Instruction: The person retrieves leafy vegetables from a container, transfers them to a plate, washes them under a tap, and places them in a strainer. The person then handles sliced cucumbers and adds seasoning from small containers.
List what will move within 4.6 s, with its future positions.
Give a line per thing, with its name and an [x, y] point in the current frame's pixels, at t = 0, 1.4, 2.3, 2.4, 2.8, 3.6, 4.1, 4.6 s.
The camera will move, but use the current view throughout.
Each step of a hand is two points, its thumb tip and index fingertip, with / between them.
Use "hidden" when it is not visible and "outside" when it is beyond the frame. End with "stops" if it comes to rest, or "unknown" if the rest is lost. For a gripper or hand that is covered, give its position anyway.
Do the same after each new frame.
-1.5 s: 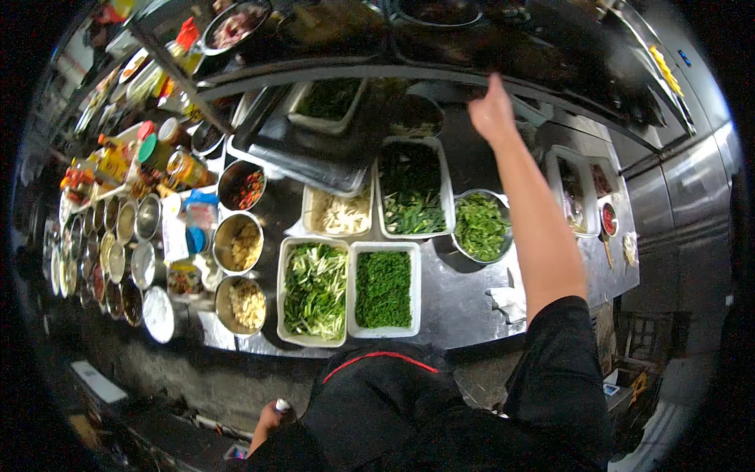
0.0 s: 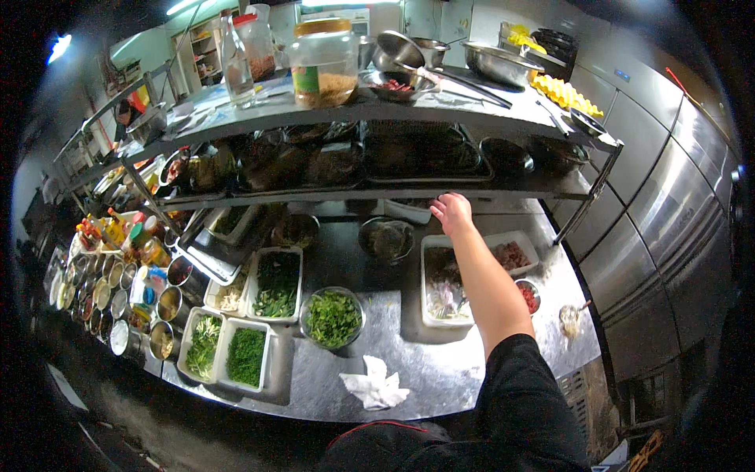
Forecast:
small white cloth: hidden hidden [347, 338] [369, 299] [398, 268] [376, 322] [363, 340] [368, 373]
large metal tray: [425, 159] [420, 162] [461, 215] [462, 218] [464, 222] [453, 239] [457, 233] [472, 291]
white basket of leafy greens: hidden hidden [441, 153] [440, 153] [443, 155] [430, 167] [435, 191] [460, 265]
steel bowl of lettuce: hidden hidden [479, 193] [481, 194] [484, 192] [484, 218] [496, 259] [508, 343]
steel bowl of sliced cucumbers: hidden hidden [496, 217] [497, 218] [500, 216] [507, 252] [525, 288] [525, 366]
steel bowl of sliced mushrooms: hidden hidden [425, 217] [426, 218] [432, 219] [419, 249] [419, 282] [423, 360]
bowl of chopped pickled vegetables: hidden hidden hidden hidden hidden [391, 130] [402, 146] [437, 194]
bowl of chopped peppers and onion: hidden hidden hidden hidden hidden hidden [473, 154] [499, 210]
printed paper order ticket: hidden hidden hidden hidden hidden hidden [448, 143] [476, 207]
left hand: [315, 407]/[311, 400] [335, 448]/[326, 443] [350, 331]/[347, 324] [368, 284]/[368, 281] [404, 246]/[407, 248] [385, 303]/[384, 287] [383, 335]/[381, 317] [386, 385]/[390, 364]
right hand: [443, 194]/[448, 190] [428, 181]/[424, 177] [486, 236]/[488, 238] [484, 237]/[485, 236] [496, 264]/[495, 269] [520, 205]/[516, 214] [534, 235]/[535, 245] [549, 308]/[552, 319]

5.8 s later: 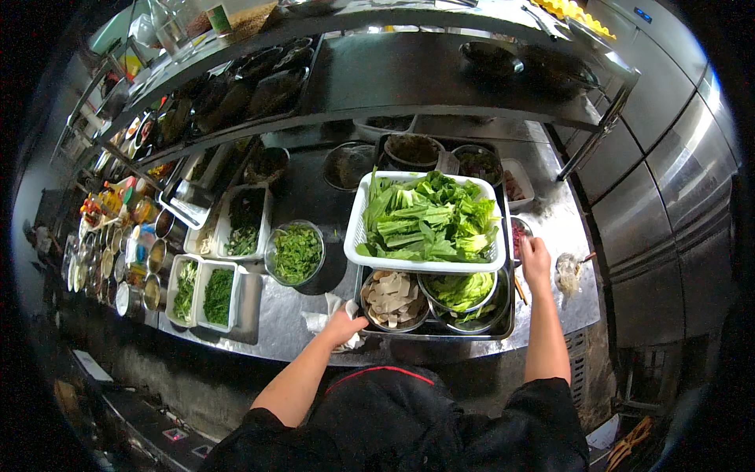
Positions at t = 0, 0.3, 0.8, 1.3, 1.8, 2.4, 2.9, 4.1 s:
small white cloth: [352, 316] [346, 323] [309, 368] [300, 370] [316, 333] [300, 371] [246, 404] [190, 375]
printed paper order ticket: [447, 164] [447, 163] [446, 169] [454, 169] [514, 193] [313, 312] [232, 360] [180, 329]
left hand: [366, 322]/[359, 307] [361, 331]/[358, 327] [316, 364]/[317, 359] [302, 365]/[303, 358] [320, 328]/[326, 313] [306, 342]/[316, 343] [238, 381]/[246, 380] [186, 353]/[192, 353]
right hand: [523, 240]/[522, 246] [503, 191]/[504, 196] [454, 162]/[439, 161] [466, 163]/[463, 161] [534, 184]/[535, 184] [329, 302]/[332, 297] [238, 353]/[239, 348] [189, 333]/[191, 330]

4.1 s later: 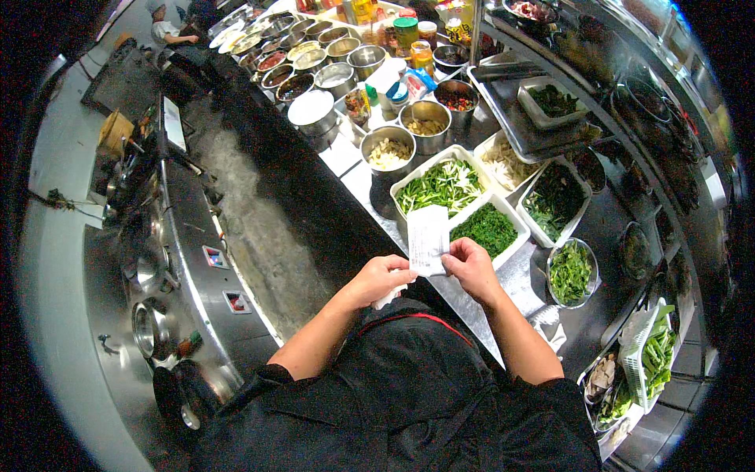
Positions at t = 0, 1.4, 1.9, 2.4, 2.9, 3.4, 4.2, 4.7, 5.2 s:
small white cloth: [388, 296] [324, 231] [333, 199] [334, 172] [337, 170] [338, 171] [303, 175] [267, 232] [271, 236]
printed paper order ticket: [428, 240] [371, 180] [381, 160] [389, 145] [387, 145] [387, 148] [389, 148] [392, 154] [390, 156]
left hand: [414, 274]/[414, 273] [346, 207]/[348, 208] [356, 181]/[356, 184] [359, 159]/[362, 161] [362, 158]/[363, 165] [362, 160]/[362, 168] [310, 179]/[314, 178] [272, 237]/[266, 228] [277, 239]/[272, 238]
right hand: [443, 258]/[447, 255] [379, 198]/[385, 196] [386, 177]/[392, 175] [388, 161]/[394, 160] [385, 159]/[392, 160] [384, 162]/[391, 162] [389, 161]/[395, 161] [393, 166]/[399, 166] [393, 168]/[398, 168]

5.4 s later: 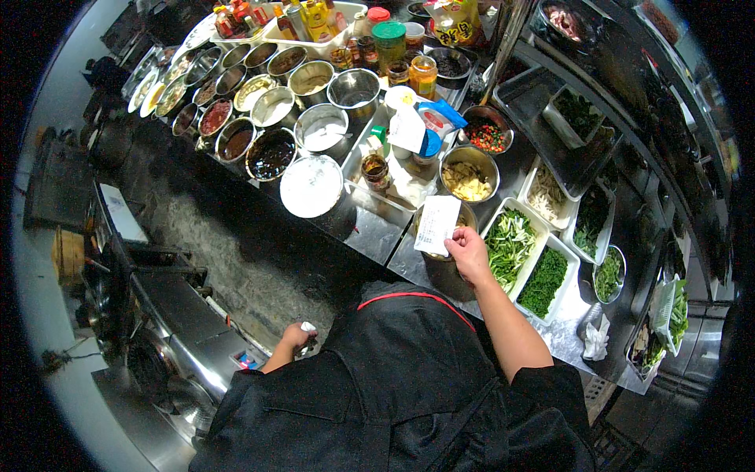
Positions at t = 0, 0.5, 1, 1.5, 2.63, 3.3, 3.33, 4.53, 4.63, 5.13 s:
small white cloth: [308, 330] [309, 330] [312, 332] [354, 296] [369, 259] [328, 236] [322, 232] [344, 212] [339, 213] [315, 223]
printed paper order ticket: [438, 225] [438, 225] [437, 222] [427, 222] [405, 206] [368, 188] [362, 184] [373, 171] [368, 173] [339, 193]
left hand: [317, 333]/[310, 331] [321, 329]/[311, 329] [308, 317]/[308, 324] [352, 277]/[355, 271] [379, 235]/[382, 238] [339, 209]/[345, 212] [333, 204]/[338, 206] [353, 187]/[358, 191] [348, 187]/[354, 190] [325, 196]/[330, 202]
right hand: [445, 241]/[450, 237] [447, 242]/[451, 239] [444, 239]/[449, 237] [434, 242]/[438, 238] [410, 226]/[416, 223] [426, 231]/[429, 229] [430, 232]/[432, 231] [432, 223]/[434, 224] [426, 202]/[428, 202] [427, 145]/[436, 144]

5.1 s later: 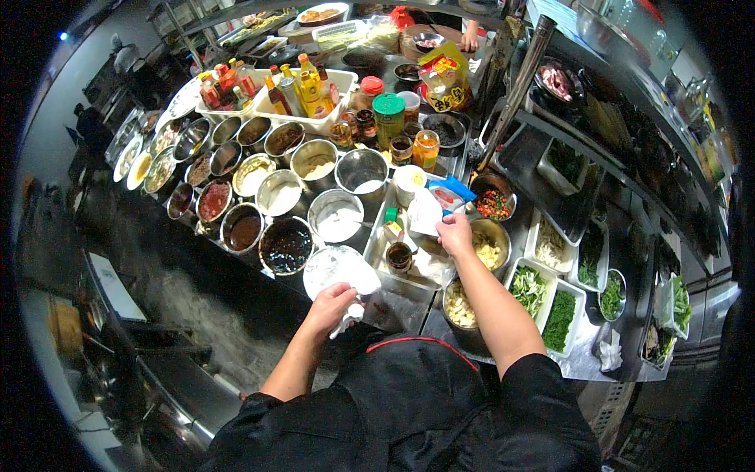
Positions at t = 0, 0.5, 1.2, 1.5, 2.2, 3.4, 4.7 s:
small white cloth: [349, 316] [353, 304] [385, 285] [403, 283] [339, 340] [363, 377] hidden
printed paper order ticket: [357, 276] [359, 256] [403, 233] [433, 220] [447, 219] stops
white paper slip: [425, 212] [420, 166] [409, 176] [409, 176] [409, 176] [409, 176] hidden
left hand: [355, 289]/[360, 293] [356, 279]/[361, 282] [394, 260]/[399, 264] [414, 260]/[418, 258] [346, 318]/[353, 314] [365, 384]/[366, 376] [676, 367]/[683, 363]
right hand: [439, 221]/[446, 218] [431, 178]/[436, 173] [430, 236]/[425, 235] [447, 233]/[451, 224] [455, 230]/[464, 223] [546, 359]/[550, 357] [620, 411]/[621, 411]

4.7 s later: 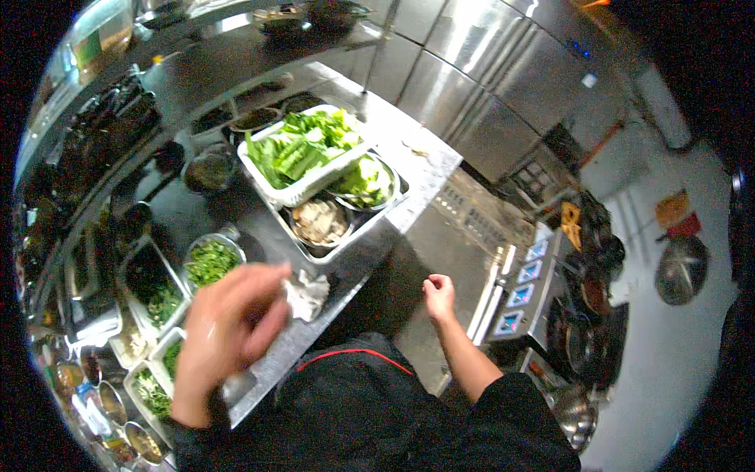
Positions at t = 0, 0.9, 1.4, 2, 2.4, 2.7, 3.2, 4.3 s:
small white cloth: hidden [240, 219] [242, 258] [263, 228] [256, 214] [434, 212] [475, 188] [479, 136]
white basket of leafy greens: [304, 150] [300, 136] [275, 145] [311, 146] [320, 142] stops
steel bowl of lettuce: [357, 177] [410, 130] [455, 115] [463, 173] [491, 171] [514, 168] [513, 134] [498, 84]
left hand: [266, 302]/[270, 275] [239, 192]/[240, 195] [227, 217]/[228, 219] [257, 191]/[258, 201] [255, 202]/[243, 204] [428, 202]/[425, 196] [477, 174]/[474, 181] [471, 127]/[470, 127]
right hand: [425, 281]/[429, 276] [368, 184]/[374, 183] [420, 185]/[426, 187] [465, 225]/[471, 226] [476, 223]/[480, 223] [490, 214]/[495, 214] [507, 181]/[511, 179] [478, 119]/[468, 109]

